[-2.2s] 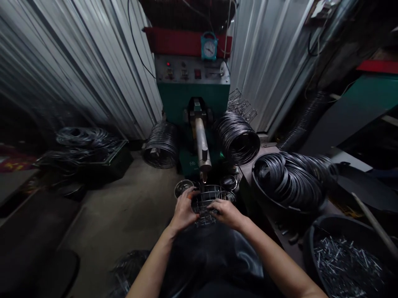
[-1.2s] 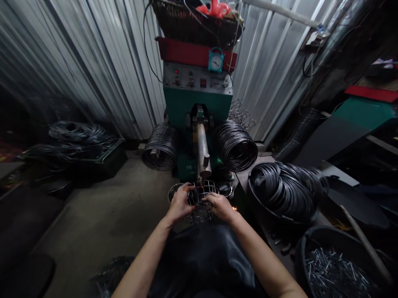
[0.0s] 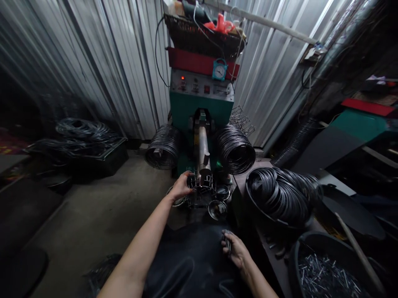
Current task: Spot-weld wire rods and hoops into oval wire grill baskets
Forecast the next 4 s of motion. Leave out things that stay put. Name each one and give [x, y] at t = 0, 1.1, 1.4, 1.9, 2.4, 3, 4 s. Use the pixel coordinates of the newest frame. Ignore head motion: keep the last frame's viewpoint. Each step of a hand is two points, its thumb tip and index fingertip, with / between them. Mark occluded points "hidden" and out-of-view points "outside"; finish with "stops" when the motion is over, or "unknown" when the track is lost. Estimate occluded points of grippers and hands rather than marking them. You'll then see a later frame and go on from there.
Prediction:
round wire grid basket jig: [202, 190] [199, 189] [199, 189] [198, 213] [201, 213] [199, 208] [198, 196]
bunch of short wire rods: [227, 244] [238, 257] [238, 251] hidden hidden hidden hidden
left hand: [193, 190]/[194, 175] [188, 201]/[188, 175] [188, 197]/[180, 179] [190, 221]/[191, 201] [194, 219]/[194, 199] [195, 215]/[192, 197] [195, 198]/[191, 183]
right hand: [223, 232]/[224, 231] [233, 255]/[230, 252] [232, 248]/[229, 247] [209, 220]/[207, 212] [206, 221]/[200, 213] [207, 216]/[199, 212] [203, 196]/[198, 192]

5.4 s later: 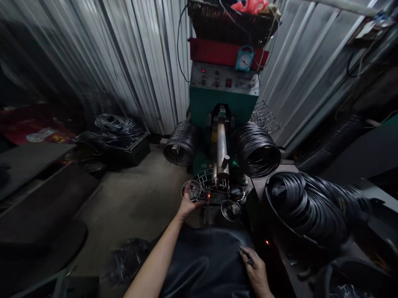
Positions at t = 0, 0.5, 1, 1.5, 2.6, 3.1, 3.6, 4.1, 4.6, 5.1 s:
round wire grid basket jig: [213, 189] [210, 216] [217, 218] [217, 220] [214, 199] [215, 190] [214, 191] [216, 200] [209, 201] [210, 199]
bunch of short wire rods: [248, 258] [244, 246] hidden hidden hidden [241, 233] [246, 221] hidden hidden hidden
left hand: [204, 200]/[191, 181] [200, 224]/[194, 202] [207, 225]/[211, 204] [208, 226]/[211, 205] [210, 198]/[209, 183] [209, 190]/[207, 175] [212, 191]/[205, 166] [210, 206]/[212, 180] [213, 194]/[212, 179] [207, 170]/[208, 167]
right hand: [242, 251]/[239, 246] [233, 249]/[230, 246] [220, 233]/[216, 216] [225, 231]/[214, 222] [218, 196]/[214, 192] [238, 233]/[238, 227] [240, 217]/[238, 217] [221, 181]/[219, 182] [219, 180]/[220, 184] [221, 171]/[222, 174]

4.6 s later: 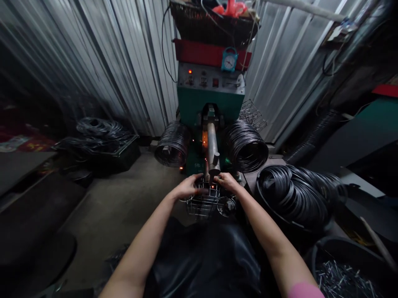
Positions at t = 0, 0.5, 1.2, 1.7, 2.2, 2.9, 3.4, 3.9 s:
round wire grid basket jig: [203, 199] [204, 197] [207, 196] [193, 212] [196, 212] [189, 220] [208, 266] [208, 255]
welded oval wire hoop frame: hidden [203, 211] [192, 230] [103, 279] [117, 267] [119, 269] stops
bunch of short wire rods: hidden hidden [223, 182] [208, 195] [211, 198] [218, 207] hidden hidden
left hand: [207, 192]/[205, 177] [199, 169]/[200, 166] [183, 218]/[187, 223] [83, 281]/[94, 274] [87, 277]/[91, 272] [151, 245]/[151, 227] [196, 242]/[192, 229] [179, 211]/[177, 204]
right hand: [212, 178]/[213, 181] [213, 169]/[214, 172] [217, 181]/[222, 186] [198, 196]/[203, 198] [202, 199]/[206, 202] [206, 208]/[211, 214] [256, 216]/[254, 217] [278, 184]/[278, 185]

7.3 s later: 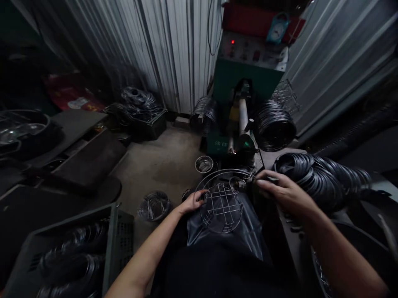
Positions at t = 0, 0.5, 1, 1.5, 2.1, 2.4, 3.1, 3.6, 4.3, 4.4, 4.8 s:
bunch of short wire rods: [269, 180] hidden hidden hidden hidden hidden hidden hidden hidden hidden [257, 206]
thin wire hoops: [223, 179] [224, 203] [222, 208] [222, 209] [219, 209] [188, 200] [222, 208] [221, 209] [204, 190] [201, 187] [188, 174]
right hand: [253, 181]/[253, 184] [242, 194]/[244, 198] [242, 200]/[241, 201] [239, 200]/[236, 197] [238, 211]/[236, 199] [238, 212]/[236, 200] [243, 205]/[239, 203] [241, 206]/[237, 200] [239, 210]/[237, 201] [240, 209]/[238, 202] [249, 199]/[243, 198]

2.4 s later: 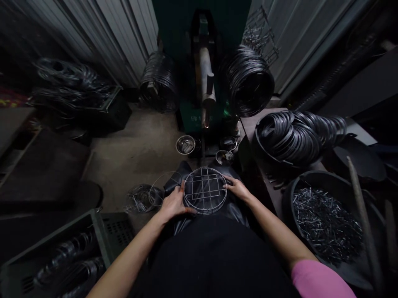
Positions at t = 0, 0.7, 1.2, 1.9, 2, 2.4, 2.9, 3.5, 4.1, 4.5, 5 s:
bunch of short wire rods: hidden hidden hidden hidden hidden [238, 179] [229, 177] [227, 180] stops
thin wire hoops: [167, 189] [205, 188] [204, 189] [177, 177] [172, 174] [149, 164] [204, 167] [204, 188] stops
left hand: [195, 212]/[187, 181] [187, 182]/[187, 176] [189, 184]/[188, 177] [195, 205]/[185, 178] [193, 203]/[182, 177] [134, 163]/[134, 163] [181, 171]/[182, 165] [189, 180]/[188, 173] [188, 183]/[187, 175] [200, 205]/[186, 176] [199, 203]/[185, 177]
right hand: [223, 187]/[220, 175] [225, 180]/[223, 178] [224, 181]/[220, 175] [223, 185]/[221, 177] [223, 185]/[222, 177] [229, 175]/[225, 174] [220, 174]/[214, 175] [224, 180]/[220, 172] [222, 182]/[219, 174] [221, 186]/[220, 175] [223, 183]/[222, 174]

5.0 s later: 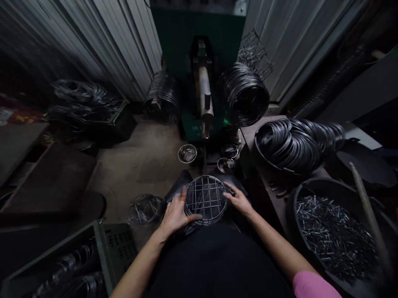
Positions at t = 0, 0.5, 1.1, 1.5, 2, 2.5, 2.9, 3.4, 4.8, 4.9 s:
round wire grid basket jig: [205, 199] [205, 199] [204, 202] [205, 189] [206, 172] [209, 166] [209, 162] [210, 163] [210, 170] [210, 169]
bunch of short wire rods: [229, 191] [234, 176] [240, 179] [246, 182] [249, 178] [244, 180] [247, 179] [231, 173] [217, 175] [217, 174]
thin wire hoops: [205, 199] [205, 199] [204, 201] [205, 184] [206, 169] [209, 164] [209, 160] [210, 160] [210, 166] [210, 166]
left hand: [200, 213]/[186, 186] [198, 172]/[194, 168] [208, 186]/[211, 176] [197, 193]/[198, 167] [198, 180]/[196, 161] [202, 174]/[200, 156] [202, 171]/[200, 154] [205, 172]/[204, 154] [205, 175]/[204, 158] [205, 174]/[204, 158]
right hand: [224, 192]/[223, 183] [232, 175]/[231, 173] [240, 174]/[242, 173] [246, 174]/[249, 174] [250, 172]/[251, 171] [245, 170]/[245, 170] [246, 171]/[246, 170] [227, 176]/[223, 172] [216, 180]/[208, 172] [215, 177]/[208, 172]

